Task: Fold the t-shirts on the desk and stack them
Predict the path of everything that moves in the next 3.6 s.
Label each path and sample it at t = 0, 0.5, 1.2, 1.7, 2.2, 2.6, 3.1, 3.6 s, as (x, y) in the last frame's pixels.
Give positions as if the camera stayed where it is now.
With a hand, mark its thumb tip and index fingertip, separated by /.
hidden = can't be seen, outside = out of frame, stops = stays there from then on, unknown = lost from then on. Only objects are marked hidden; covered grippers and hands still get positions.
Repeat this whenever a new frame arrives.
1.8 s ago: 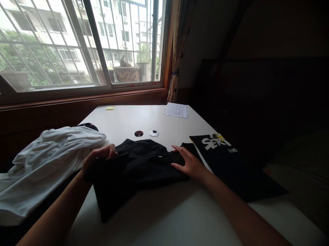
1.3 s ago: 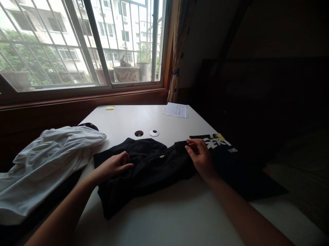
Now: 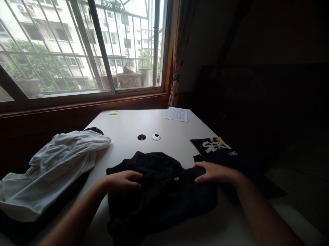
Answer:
black Nike t-shirt: (157, 195) (165, 197) (163, 199) (168, 206) (157, 169) (154, 167) (153, 168) (156, 160)
left hand: (142, 189)/(145, 188) (145, 177)/(145, 178) (127, 191)/(125, 180) (121, 229)/(135, 205) (107, 98)/(107, 97) (116, 142)/(117, 136) unknown
right hand: (198, 181)/(192, 172) (225, 175)/(219, 171) (203, 184)/(196, 183) (211, 182)/(199, 180) (206, 86)/(205, 78) (185, 133)/(186, 135) (190, 192)/(186, 177) (196, 156)/(195, 155)

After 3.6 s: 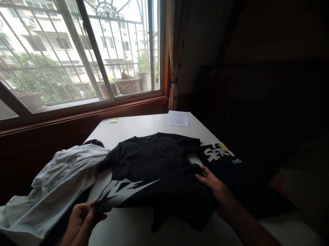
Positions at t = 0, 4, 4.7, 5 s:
black Nike t-shirt: (154, 178) (157, 208) (162, 206) (163, 205)
right hand: (195, 174)/(194, 171) (204, 156)/(206, 151) (206, 159)/(204, 150) (213, 162)/(211, 152)

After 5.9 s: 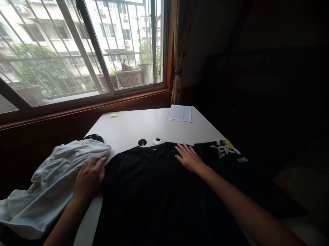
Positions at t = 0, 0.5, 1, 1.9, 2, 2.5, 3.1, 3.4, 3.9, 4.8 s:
left hand: (106, 165)/(108, 159) (139, 154)/(136, 146) (136, 147)/(132, 142) (137, 144)/(135, 146) (137, 144)/(135, 145) (136, 142)/(134, 143) (136, 142)/(135, 143) (136, 142)/(135, 142) (173, 159)/(173, 150) (193, 157)/(187, 146)
right hand: (176, 155)/(175, 147) (164, 151)/(166, 141) (167, 143)/(168, 136) (166, 145)/(163, 144) (166, 144)/(163, 143) (190, 141)/(193, 141) (199, 149)/(204, 147) (211, 149)/(215, 148) (211, 148)/(213, 142) (214, 155)/(218, 142)

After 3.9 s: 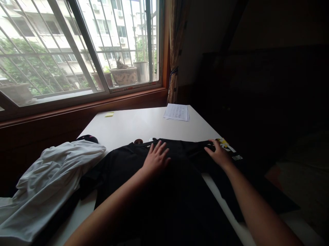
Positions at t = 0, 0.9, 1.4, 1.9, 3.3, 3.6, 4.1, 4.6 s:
left hand: (169, 159)/(169, 149) (189, 156)/(182, 145) (187, 155)/(182, 145) (176, 152)/(178, 144) (176, 148)/(175, 142) (174, 155)/(175, 146) (177, 148)/(176, 143) (185, 142)/(184, 135)
right hand: (206, 147)/(209, 140) (210, 153)/(213, 141) (205, 148)/(207, 136) (195, 154)/(192, 151) (205, 170)/(200, 164) (205, 174)/(201, 166) (207, 169)/(206, 169) (208, 173)/(205, 171)

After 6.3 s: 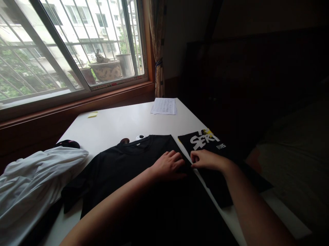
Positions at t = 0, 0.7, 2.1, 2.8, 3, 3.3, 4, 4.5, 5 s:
left hand: (186, 175)/(184, 164) (177, 160)/(178, 160) (169, 143)/(169, 134) (160, 144)/(163, 136) (163, 144)/(167, 137) (171, 149)/(175, 144) (170, 151)/(175, 147) (173, 151)/(176, 142) (177, 164)/(183, 155)
right hand: (193, 167)/(194, 164) (193, 167)/(194, 167) (192, 164)/(183, 161) (186, 173)/(178, 171) (184, 178)/(178, 174) (185, 178)/(179, 174) (181, 175)/(176, 159) (184, 199)/(176, 176) (186, 202)/(178, 180)

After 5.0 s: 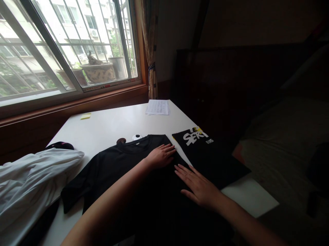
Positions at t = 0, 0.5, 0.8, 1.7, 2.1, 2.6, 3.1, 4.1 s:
black Nike t-shirt: (145, 193) (146, 192) (146, 192) (149, 193) (148, 194) (143, 199) (138, 198) (139, 197)
left hand: (173, 158)/(178, 150) (175, 160)/(179, 152) (176, 162)/(179, 152) (171, 162)/(171, 150) (125, 184)/(133, 173) (73, 188)/(76, 174) (66, 187)/(67, 174) (99, 195)/(102, 178)
right hand: (182, 191)/(175, 172) (193, 172)/(185, 165) (190, 171)/(181, 164) (192, 171)/(183, 166) (190, 164)/(184, 166) (136, 160)/(134, 161) (110, 176)/(111, 177) (118, 159)/(118, 148)

